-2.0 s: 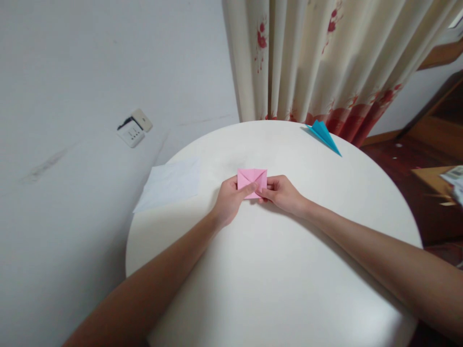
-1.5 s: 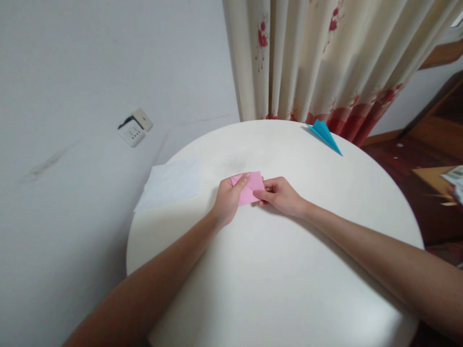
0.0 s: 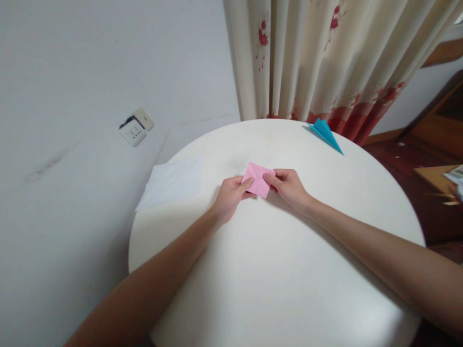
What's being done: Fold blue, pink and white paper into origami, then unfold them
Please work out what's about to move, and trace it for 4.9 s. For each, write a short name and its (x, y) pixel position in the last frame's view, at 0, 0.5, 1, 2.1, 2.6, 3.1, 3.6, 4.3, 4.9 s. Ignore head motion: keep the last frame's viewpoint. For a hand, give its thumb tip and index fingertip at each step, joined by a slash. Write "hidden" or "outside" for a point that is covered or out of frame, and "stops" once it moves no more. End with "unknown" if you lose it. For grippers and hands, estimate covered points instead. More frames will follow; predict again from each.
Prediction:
left hand: (256, 178)/(262, 181) (258, 179)/(263, 182) (260, 181)/(263, 185) (251, 178)/(247, 174) (256, 183)/(251, 186) (252, 176)/(249, 183) (255, 181)/(251, 182) (253, 174)/(246, 178) (253, 174)/(255, 171)
right hand: (263, 173)/(270, 187) (262, 174)/(270, 185) (260, 178)/(267, 187) (265, 176)/(265, 183) (267, 174)/(266, 182) (271, 169)/(268, 178) (271, 169)/(266, 174) (268, 168)/(270, 157) (267, 172)/(269, 177)

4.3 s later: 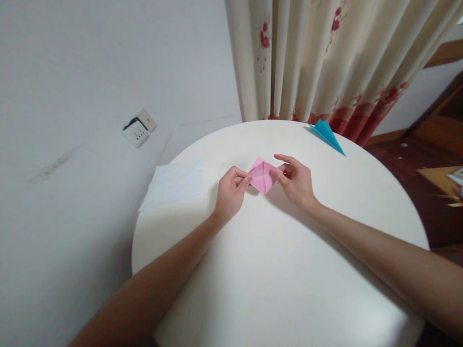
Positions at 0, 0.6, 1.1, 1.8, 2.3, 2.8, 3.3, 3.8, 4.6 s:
pink origami paper: (262, 175) (261, 176) (257, 183) (260, 187) (259, 193) (253, 186) (259, 179) (262, 182) (259, 174)
left hand: (255, 176)/(248, 179) (255, 175)/(257, 172) (258, 178)/(259, 185) (258, 178)/(260, 190) (260, 178)/(258, 194) (248, 170)/(254, 182) (252, 173)/(258, 179) (261, 180)/(265, 185) (256, 176)/(260, 173)
right hand: (270, 170)/(272, 158) (269, 173)/(271, 178) (265, 179)/(268, 184) (267, 177)/(267, 181) (265, 181)/(266, 187) (263, 175)/(264, 179) (266, 175)/(267, 180) (269, 173)/(269, 170) (269, 172)/(269, 175)

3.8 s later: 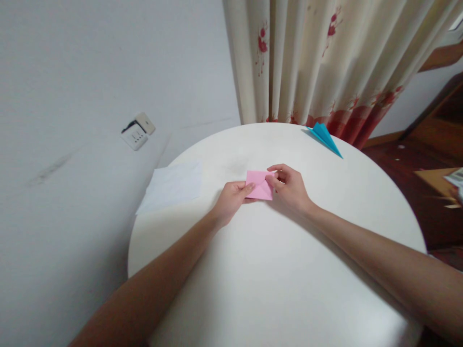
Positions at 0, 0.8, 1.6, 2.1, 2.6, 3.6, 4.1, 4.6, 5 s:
pink origami paper: (260, 185) (256, 177) (260, 179) (259, 182) (259, 182) (259, 189) (264, 195) stops
left hand: (258, 183)/(263, 188) (253, 179)/(257, 176) (258, 186)/(255, 176) (250, 177)/(253, 177) (255, 182)/(253, 173) (262, 187)/(262, 190) (264, 196)/(269, 203) (265, 195)/(268, 202) (266, 193)/(266, 201)
right hand: (267, 176)/(267, 173) (266, 175)/(267, 178) (271, 173)/(268, 174) (267, 175)/(267, 181) (268, 174)/(265, 175) (262, 180)/(265, 186) (266, 173)/(264, 185) (263, 176)/(268, 190) (258, 186)/(264, 194)

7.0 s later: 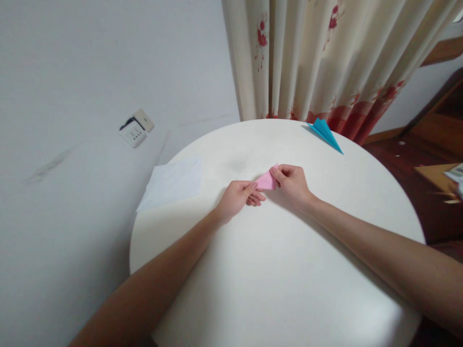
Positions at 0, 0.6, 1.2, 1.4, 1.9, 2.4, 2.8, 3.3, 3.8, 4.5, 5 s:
pink origami paper: (266, 180) (257, 178) (258, 177) (259, 176) (261, 175) (268, 171) (269, 170) (266, 172) (259, 174) (259, 177) (258, 178)
left hand: (260, 182)/(263, 194) (258, 178)/(260, 185) (254, 175)/(260, 183) (253, 175)/(260, 184) (257, 179)/(263, 184) (263, 186)/(267, 176) (263, 185)/(263, 172) (260, 181)/(262, 172) (253, 175)/(256, 168) (249, 173)/(257, 170) (262, 184)/(256, 171)
right hand: (270, 167)/(277, 181) (260, 178)/(265, 190) (262, 175)/(268, 187) (264, 174)/(266, 186) (262, 175)/(273, 179) (260, 179)/(272, 180) (261, 178)/(262, 168) (261, 178)/(259, 167) (262, 177)/(257, 164) (268, 181)/(262, 175) (259, 181)/(260, 172)

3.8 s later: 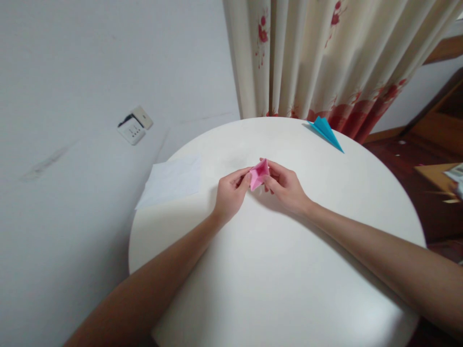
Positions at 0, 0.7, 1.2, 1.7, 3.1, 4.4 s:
left hand: (253, 175)/(256, 167) (248, 173)/(257, 170) (262, 184)/(256, 170) (258, 177)/(261, 178) (257, 181)/(251, 174) (253, 175)/(249, 173)
right hand: (262, 177)/(257, 164) (268, 181)/(263, 175) (259, 181)/(260, 172) (260, 180)/(263, 186) (265, 170)/(266, 175) (263, 174)/(266, 181)

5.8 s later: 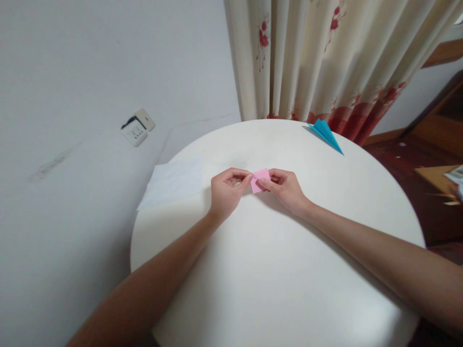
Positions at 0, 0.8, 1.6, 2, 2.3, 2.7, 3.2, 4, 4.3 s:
left hand: (253, 176)/(252, 176) (257, 180)/(254, 172) (259, 179)/(258, 181) (258, 179)/(257, 179) (253, 176)/(254, 178) (255, 177)/(254, 180) (256, 180)/(255, 182) (252, 178)/(248, 179) (261, 182)/(257, 174)
right hand: (259, 180)/(258, 181) (260, 179)/(260, 182) (262, 177)/(260, 183) (271, 164)/(268, 179) (253, 187)/(252, 195) (253, 186)/(251, 192) (251, 189)/(255, 198) (257, 180)/(264, 191) (263, 170)/(271, 184)

